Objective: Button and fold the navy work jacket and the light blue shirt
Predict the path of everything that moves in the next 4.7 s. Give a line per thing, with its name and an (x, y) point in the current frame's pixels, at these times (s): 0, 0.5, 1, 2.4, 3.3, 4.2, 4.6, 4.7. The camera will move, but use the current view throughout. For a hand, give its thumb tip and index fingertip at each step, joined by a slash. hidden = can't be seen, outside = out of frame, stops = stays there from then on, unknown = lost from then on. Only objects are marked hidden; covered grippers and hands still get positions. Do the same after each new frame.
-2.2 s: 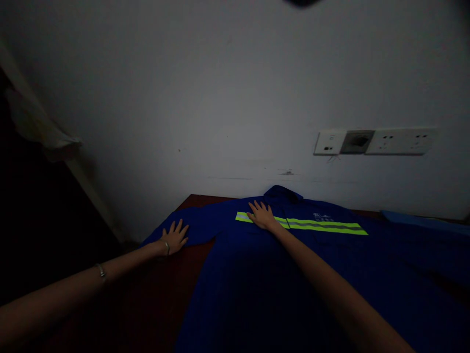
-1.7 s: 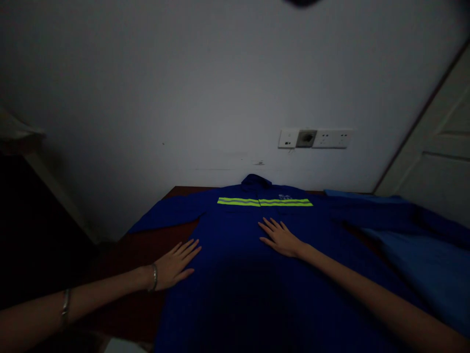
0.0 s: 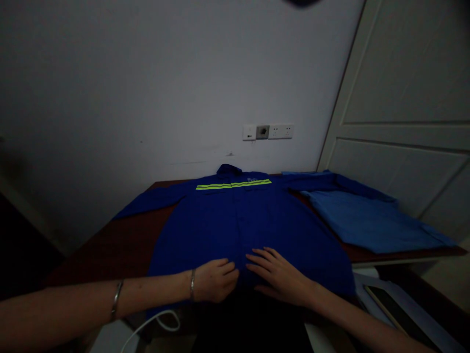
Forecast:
left hand: (234, 288)/(232, 283) (237, 279)/(235, 280) (239, 299)/(241, 296) (236, 210)/(237, 205) (242, 189)/(240, 184) (226, 170)/(223, 169) (221, 172)/(218, 172) (218, 172)/(217, 171)
right hand: (259, 290)/(245, 268) (250, 236)/(242, 228) (236, 222)/(235, 213) (325, 206)/(318, 194) (308, 178)/(308, 173) (236, 167)/(240, 168) (239, 166)/(238, 167) (241, 165)/(239, 165)

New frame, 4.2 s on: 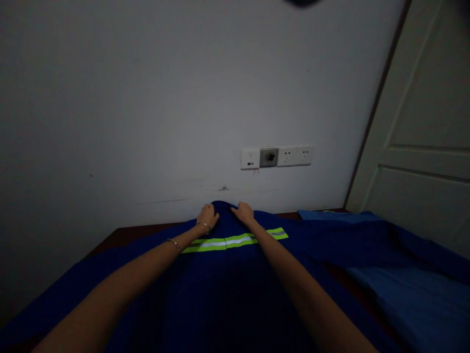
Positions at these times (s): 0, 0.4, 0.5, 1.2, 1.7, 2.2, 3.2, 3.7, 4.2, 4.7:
left hand: (219, 215)/(214, 212) (211, 214)/(208, 212) (207, 214)/(206, 212) (197, 222)/(196, 220) (212, 212)/(215, 211) (219, 215)/(220, 211) (217, 203)/(219, 203) (215, 195)/(216, 194) (213, 196)/(218, 197) (212, 198)/(217, 197)
right hand: (233, 209)/(239, 208) (238, 207)/(236, 207) (240, 206)/(238, 204) (252, 208)/(248, 210) (239, 207)/(236, 206) (234, 217)/(231, 209) (220, 215)/(216, 217) (207, 230)/(210, 231) (226, 213)/(226, 210) (250, 203)/(249, 200)

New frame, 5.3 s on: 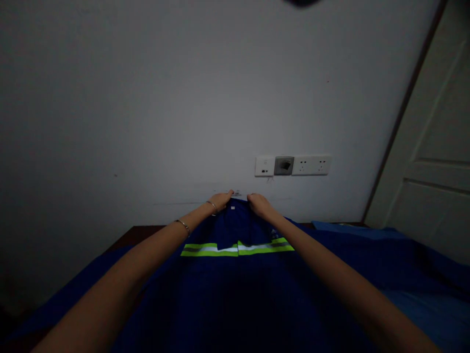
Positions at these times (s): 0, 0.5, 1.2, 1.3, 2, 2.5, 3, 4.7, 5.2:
left hand: (225, 202)/(233, 194) (256, 225)/(253, 228) (221, 215)/(219, 206) (221, 214)/(219, 206) (231, 228)/(235, 221) (228, 254)/(235, 246) (245, 235)/(242, 237) (221, 234)/(219, 237) (223, 230)/(218, 233)
right hand: (251, 202)/(249, 202) (253, 199)/(249, 197) (251, 205)/(249, 203) (250, 206)/(249, 203) (251, 225)/(249, 222) (254, 251)/(246, 242) (257, 219)/(257, 214) (221, 228)/(221, 226) (228, 223)/(226, 222)

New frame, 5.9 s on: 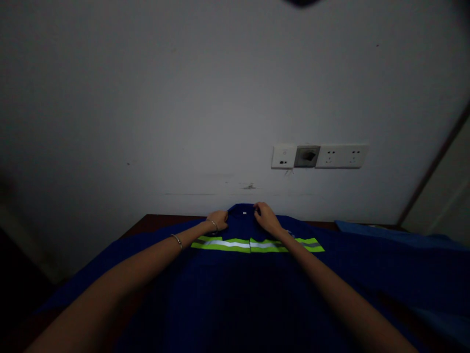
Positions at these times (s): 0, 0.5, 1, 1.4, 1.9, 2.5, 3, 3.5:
navy work jacket: (248, 290) (250, 292) (250, 292) (237, 310) (238, 307) (239, 321) outside (241, 340)
left hand: (226, 226)/(226, 224) (246, 251)/(253, 238) (240, 251)/(247, 240) (135, 231)/(139, 228) (45, 310)/(32, 326) (56, 252)/(57, 258) (168, 194)/(171, 201) (204, 226)/(205, 229)
right hand: (256, 212)/(253, 208) (267, 245)/(255, 238) (258, 254)/(250, 239) (186, 277)/(180, 259) (150, 306)/(147, 286) (184, 277)/(181, 255) (199, 213)/(202, 210) (223, 243)/(226, 240)

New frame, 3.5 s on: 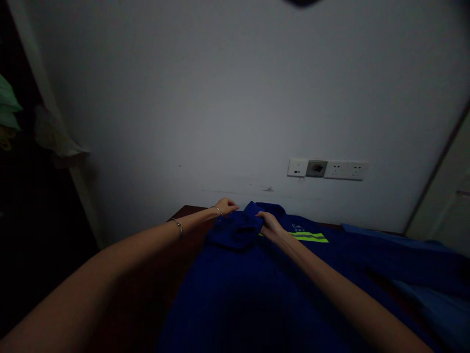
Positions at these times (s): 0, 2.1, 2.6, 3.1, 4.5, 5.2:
navy work jacket: (264, 277) (275, 303) (276, 304) (279, 301) (310, 297) (311, 260)
left hand: (241, 207)/(239, 211) (215, 243)/(217, 231) (216, 246)/(217, 239) (211, 244)/(215, 243) (407, 293)/(402, 295) outside/(458, 270)
right hand: (254, 217)/(257, 215) (339, 270)/(347, 267) (371, 317)/(378, 288) (390, 339)/(368, 319) outside outside

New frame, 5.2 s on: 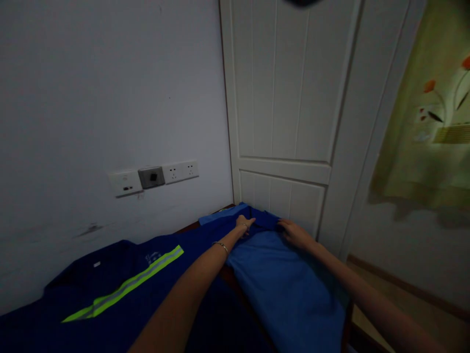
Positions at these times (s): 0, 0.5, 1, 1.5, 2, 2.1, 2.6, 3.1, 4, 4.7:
navy work jacket: (158, 314) (158, 316) outside outside outside outside outside outside outside outside
right hand: (286, 233)/(276, 224) (267, 229)/(271, 210) (237, 205)/(229, 194) unknown

